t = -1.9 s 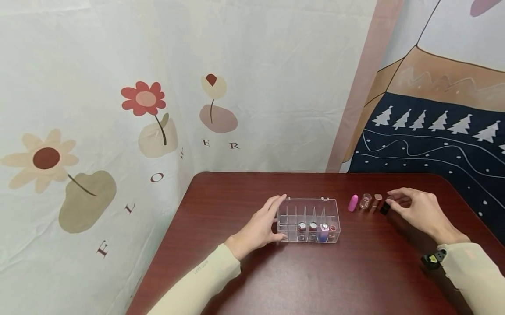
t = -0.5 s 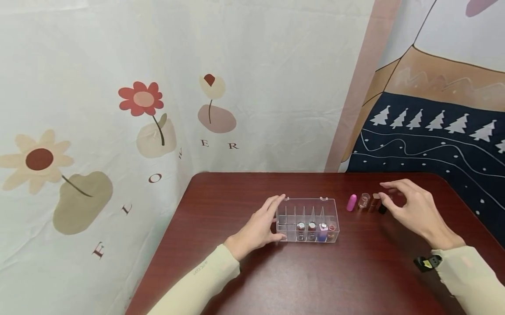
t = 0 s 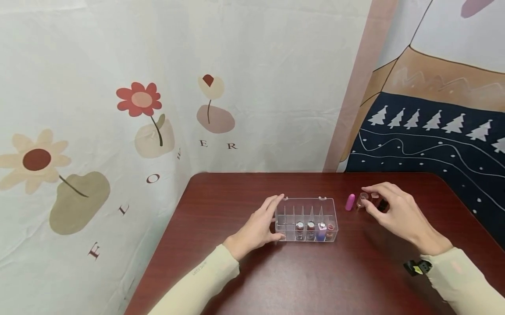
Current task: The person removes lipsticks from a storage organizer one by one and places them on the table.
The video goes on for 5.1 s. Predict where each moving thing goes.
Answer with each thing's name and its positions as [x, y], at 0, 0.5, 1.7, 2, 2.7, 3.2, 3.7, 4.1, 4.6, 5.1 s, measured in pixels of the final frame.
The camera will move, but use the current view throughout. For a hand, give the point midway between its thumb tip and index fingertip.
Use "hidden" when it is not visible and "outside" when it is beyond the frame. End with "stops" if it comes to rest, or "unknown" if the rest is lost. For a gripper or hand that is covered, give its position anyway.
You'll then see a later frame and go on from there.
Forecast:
clear lipstick with silver top: [300, 231] [300, 231] [300, 231] [300, 231] [300, 231] [301, 230] [300, 230] [302, 225] [310, 217] [321, 209]
right hand: [357, 198] [333, 209] [297, 225] [294, 226] [293, 227] [293, 227] [293, 226] [295, 223] [306, 212] [318, 204]

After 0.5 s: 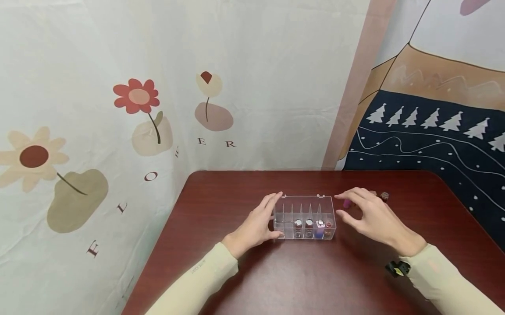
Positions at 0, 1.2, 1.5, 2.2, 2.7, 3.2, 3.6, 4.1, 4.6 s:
clear lipstick with silver top: [298, 228] [298, 228] [298, 228] [298, 228] [299, 228] [299, 227] [301, 223] [309, 214] [319, 207]
right hand: [331, 206] [295, 222] [293, 224] [291, 225] [291, 224] [292, 223] [293, 220] [305, 210] [317, 202]

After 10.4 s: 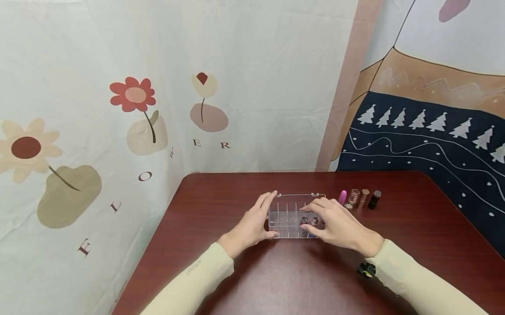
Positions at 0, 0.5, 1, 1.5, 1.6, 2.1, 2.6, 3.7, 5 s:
clear lipstick with silver top: [305, 225] [304, 225] [304, 226] [304, 224] [304, 223] [306, 217] [312, 211] [344, 199] [360, 205]
right hand: [295, 220] [295, 222] [295, 224] [296, 221] [296, 220] [299, 212] [309, 203] [344, 193] [356, 199]

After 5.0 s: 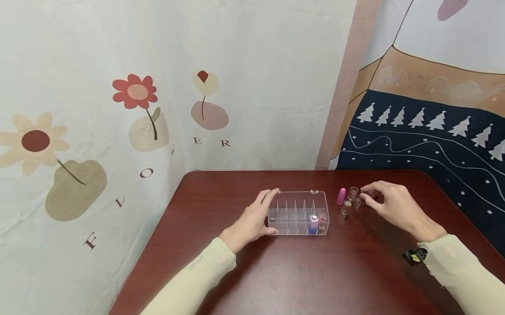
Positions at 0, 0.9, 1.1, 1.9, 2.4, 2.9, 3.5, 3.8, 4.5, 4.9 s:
right hand: [356, 196] [351, 203] [351, 203] [349, 198] [340, 200] [323, 207] [307, 219] [304, 221] [305, 218] [305, 213]

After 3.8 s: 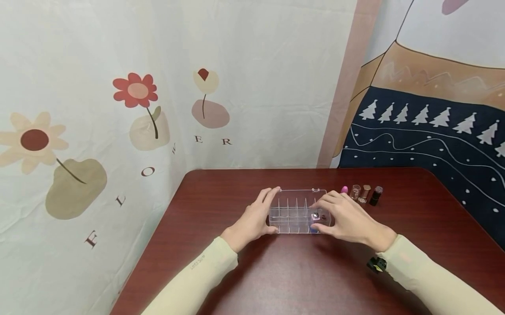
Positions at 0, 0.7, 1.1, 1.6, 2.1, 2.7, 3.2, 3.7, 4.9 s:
pink and blue gradient lipstick: [315, 222] [314, 222] [313, 217] [316, 209] [325, 201] [338, 196] [350, 192] [361, 190] [372, 194]
right hand: [306, 219] [307, 216] [307, 211] [312, 204] [322, 196] [337, 190] [348, 187] [360, 185] [369, 188]

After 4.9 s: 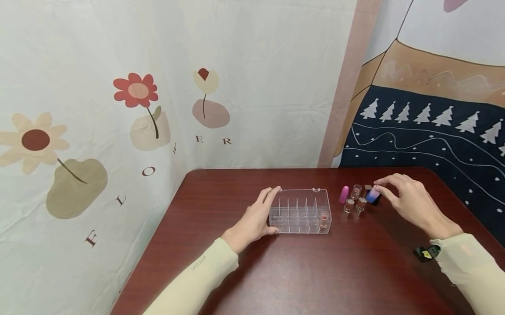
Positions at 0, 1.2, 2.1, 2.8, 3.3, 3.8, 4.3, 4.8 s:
pink and blue gradient lipstick: [373, 194] [371, 204] stops
right hand: [370, 188] [366, 197] [364, 194] [351, 196] [339, 202] [326, 205] [318, 212] [315, 216]

